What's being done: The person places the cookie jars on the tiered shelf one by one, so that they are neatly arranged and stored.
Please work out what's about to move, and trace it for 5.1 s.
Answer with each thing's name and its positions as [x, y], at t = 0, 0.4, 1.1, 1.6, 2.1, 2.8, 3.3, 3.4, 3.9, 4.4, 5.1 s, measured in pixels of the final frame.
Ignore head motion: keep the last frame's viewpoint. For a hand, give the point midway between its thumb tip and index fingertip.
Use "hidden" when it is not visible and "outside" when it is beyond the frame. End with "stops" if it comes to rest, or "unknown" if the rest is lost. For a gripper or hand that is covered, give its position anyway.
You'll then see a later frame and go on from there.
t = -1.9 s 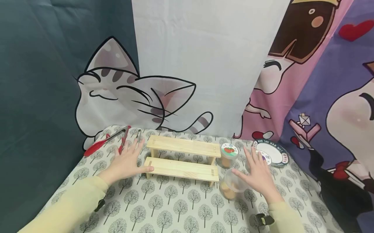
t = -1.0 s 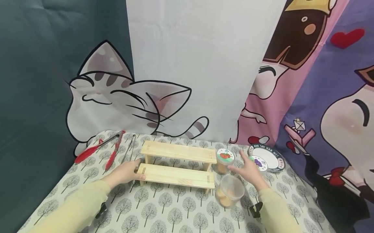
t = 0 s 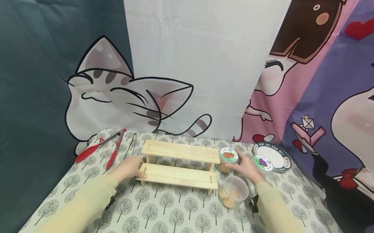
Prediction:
cookie jar with strawberry lid: [228, 160] [228, 160] [235, 152] [235, 145] [213, 144] [184, 139] [169, 138] stops
right hand: [231, 157] [233, 157] [241, 148] [240, 142] [218, 138] [188, 133] [172, 133] [171, 133] [171, 134] [178, 130] [204, 134]

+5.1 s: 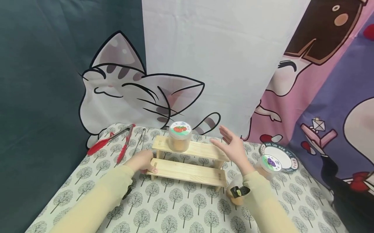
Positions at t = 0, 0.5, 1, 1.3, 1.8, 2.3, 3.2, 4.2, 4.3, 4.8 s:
cookie jar with grape lid: [268, 167] [268, 167] [268, 167] [268, 167] [268, 167] [268, 168] [268, 168] [266, 166] [264, 165] [260, 156]
right hand: [216, 133] [238, 137] [257, 145] [262, 151] [274, 158] [278, 164] [275, 168] [273, 166] [272, 164] [266, 154]

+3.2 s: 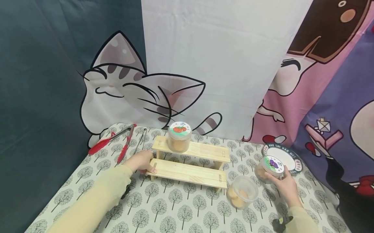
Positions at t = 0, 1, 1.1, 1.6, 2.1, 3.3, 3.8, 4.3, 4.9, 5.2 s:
cookie jar with grape lid: [269, 170] [268, 167] [266, 166] [261, 157] [253, 152] [213, 143] [208, 142] stops
right hand: [278, 170] [275, 167] [274, 166] [268, 155] [259, 150] [217, 141] [211, 139] [214, 140] [229, 147] [236, 154]

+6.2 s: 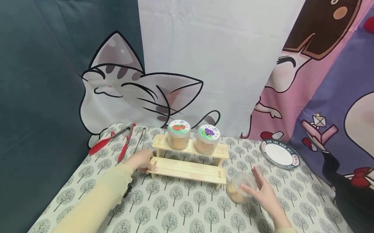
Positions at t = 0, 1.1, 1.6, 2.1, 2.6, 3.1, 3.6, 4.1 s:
cookie jar with plain clear lid: [241, 187] [242, 185] [241, 179] [237, 173] [219, 169] [201, 165] [183, 163] [176, 161]
right hand: [249, 176] [247, 182] [248, 174] [243, 169] [225, 166] [206, 162] [186, 159] [176, 158]

